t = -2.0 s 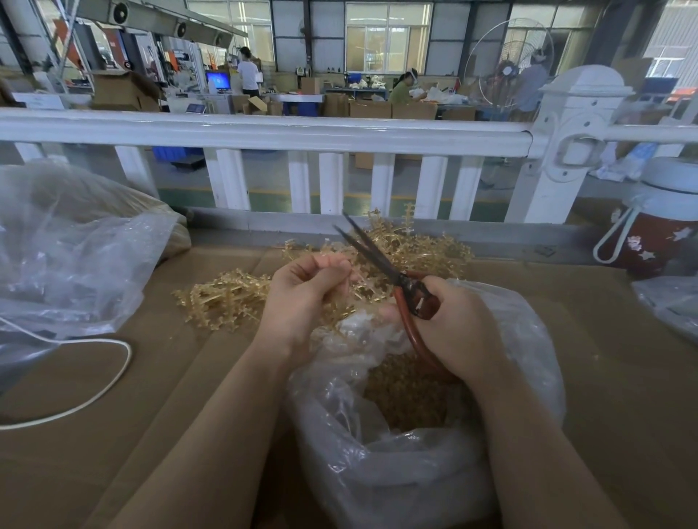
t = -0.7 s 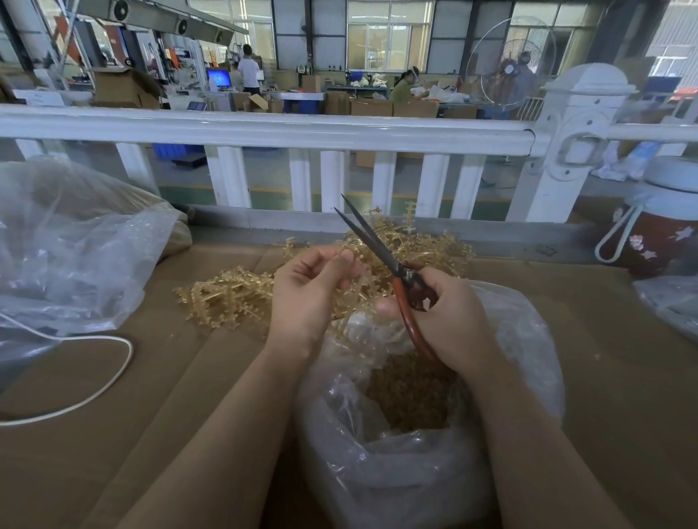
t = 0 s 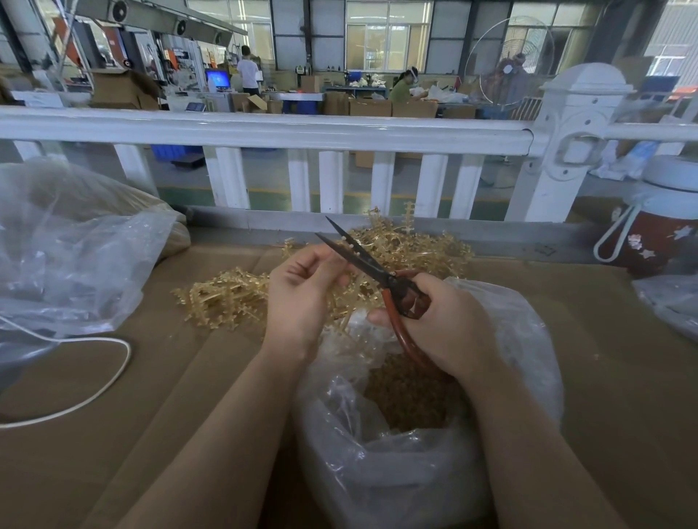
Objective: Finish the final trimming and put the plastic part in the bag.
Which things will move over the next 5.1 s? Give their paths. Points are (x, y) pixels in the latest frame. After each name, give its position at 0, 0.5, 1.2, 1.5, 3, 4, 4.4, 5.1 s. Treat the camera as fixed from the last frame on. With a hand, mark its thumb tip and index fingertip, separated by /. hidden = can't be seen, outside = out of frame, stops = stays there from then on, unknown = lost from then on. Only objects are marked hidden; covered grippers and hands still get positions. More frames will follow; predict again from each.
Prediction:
red-handled scissors: (392, 282) (390, 283) (392, 281) (391, 281) (393, 286) (398, 270) (437, 247) (445, 243)
gold plastic branched sprig: (351, 279) (350, 280) (354, 286) (353, 287) (351, 301) (366, 308) (381, 284) (383, 264)
left hand: (342, 257)/(351, 257) (338, 258)/(349, 257) (348, 261)/(358, 262) (348, 260)/(358, 262) (337, 262)/(352, 271) (353, 265)/(363, 264) (372, 266)/(339, 250) (394, 301)/(363, 295)
right hand: (365, 311)/(389, 292) (363, 314)/(389, 302) (362, 312)/(392, 304) (365, 312)/(389, 300) (374, 306)/(394, 297) (373, 301)/(384, 297) (402, 277)/(407, 279) (409, 273)/(414, 275)

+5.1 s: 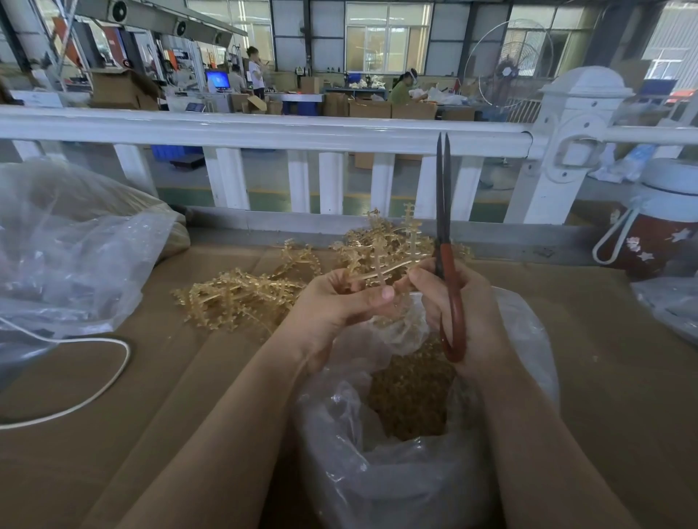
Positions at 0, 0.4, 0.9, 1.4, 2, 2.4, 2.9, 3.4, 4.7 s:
red-handled scissors: (445, 244) (452, 243) (415, 259) (393, 284) (392, 281) stops
gold plastic branched sprig: (384, 265) (385, 263) (345, 245) (332, 234) (330, 231) (328, 229) (331, 231) (331, 232) (335, 237)
left hand: (395, 302)/(364, 296) (390, 310)/(370, 291) (365, 272)/(338, 260) (349, 265)/(335, 245) (349, 262)/(328, 255) (350, 261)/(325, 252) (360, 264)/(358, 254) (363, 263)/(360, 254) (355, 268)/(354, 257)
right hand: (409, 274)/(414, 276) (415, 268)/(414, 271) (384, 287)/(396, 275) (367, 315)/(392, 293) (363, 316)/(395, 306) (368, 315)/(399, 306) (366, 312)/(400, 300) (366, 311)/(399, 305) (366, 309)/(402, 306)

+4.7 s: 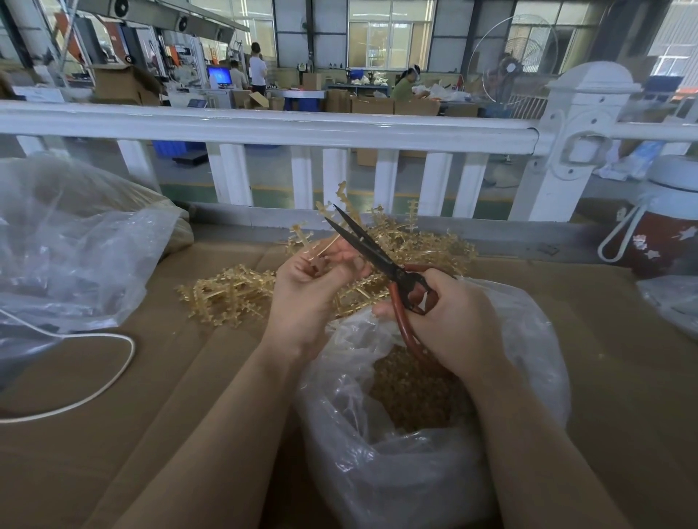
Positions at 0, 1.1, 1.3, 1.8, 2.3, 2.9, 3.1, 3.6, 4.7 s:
red-handled scissors: (399, 275) (414, 256) (412, 257) (411, 260) (410, 268) (396, 280) stops
gold plastic branched sprig: (340, 233) (370, 262) (371, 262) (374, 264) (359, 258) (351, 252) (348, 249) (348, 251) (358, 272)
left hand: (360, 265)/(359, 254) (397, 299)/(389, 283) (403, 298)/(393, 285) (381, 277)/(382, 274) (358, 264)/(361, 262) (349, 265)/(359, 261) (349, 262)/(357, 259) (348, 262)/(360, 262) (356, 270)/(358, 271)
right hand: (371, 306)/(407, 303) (392, 286)/(396, 292) (390, 291)/(394, 290) (390, 289)/(396, 290) (384, 294)/(402, 289) (371, 311)/(404, 300) (371, 308)/(407, 301) (371, 305)/(404, 296) (374, 297)/(400, 307)

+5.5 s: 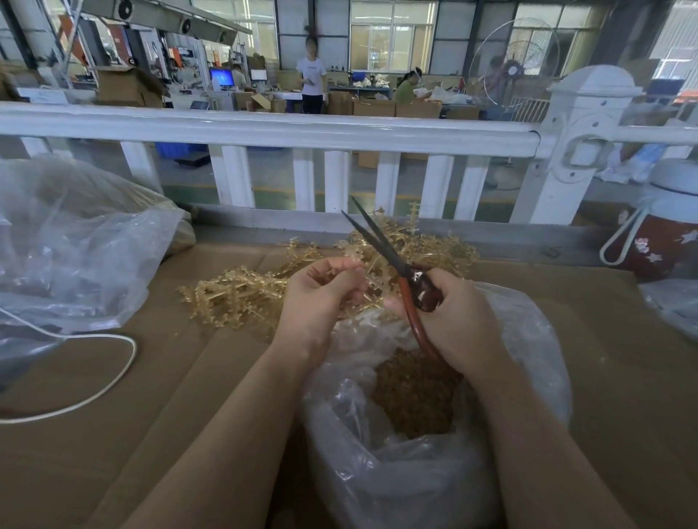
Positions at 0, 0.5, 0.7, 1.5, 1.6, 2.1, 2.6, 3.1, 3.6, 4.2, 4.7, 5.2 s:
red-handled scissors: (408, 274) (399, 288) (396, 289) (397, 287) (397, 287) (398, 286) (399, 286) (399, 288) (399, 287) (397, 287) (400, 282) (427, 258)
gold plastic branched sprig: (369, 292) (352, 283) (347, 284) (348, 285) (348, 285) (351, 284) (353, 286) (353, 288) (355, 297) (356, 298) (363, 289) (387, 282)
left hand: (363, 274)/(365, 270) (351, 276)/(358, 270) (348, 275)/(353, 268) (355, 275)/(355, 274) (356, 275)/(358, 276) (357, 275)/(359, 266) (353, 266)/(361, 266) (349, 269)/(357, 264) (359, 273)/(358, 271) (359, 274)/(364, 270) (356, 274)/(359, 273) (374, 267)/(369, 270)
right hand: (379, 299)/(401, 292) (374, 312)/(400, 295) (371, 312)/(397, 295) (371, 313)/(399, 298) (371, 313)/(397, 297) (374, 311)/(399, 298) (373, 310)/(399, 297) (372, 312)/(397, 296) (375, 310)/(401, 294) (372, 312)/(397, 297) (374, 306)/(402, 310) (402, 285)/(408, 290)

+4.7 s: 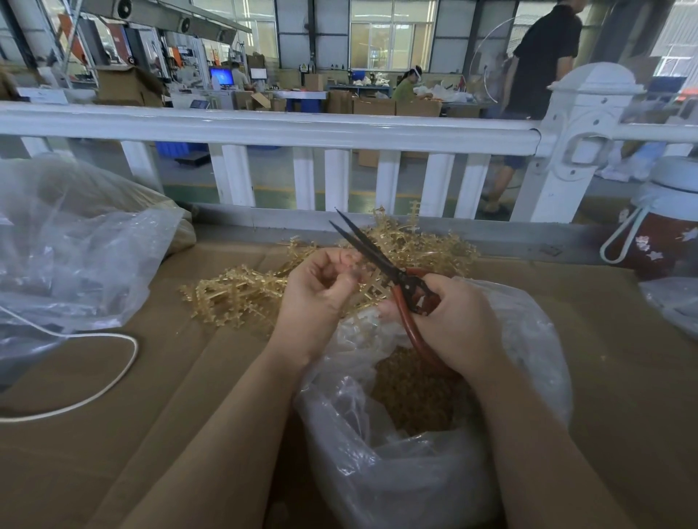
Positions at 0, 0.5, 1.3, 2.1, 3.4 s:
red-handled scissors: (400, 279) (427, 255) (420, 262) (399, 285) (398, 284)
gold plastic branched sprig: (363, 287) (388, 279) (364, 256) (337, 248) (337, 244)
left hand: (356, 272)/(359, 271) (374, 265)/(370, 268) (366, 271)/(370, 264) (352, 260)/(354, 253) (350, 260)/(350, 260)
right hand: (374, 304)/(402, 308) (402, 283)/(408, 288) (390, 287)/(402, 272) (374, 308)/(395, 292) (376, 312)/(397, 301)

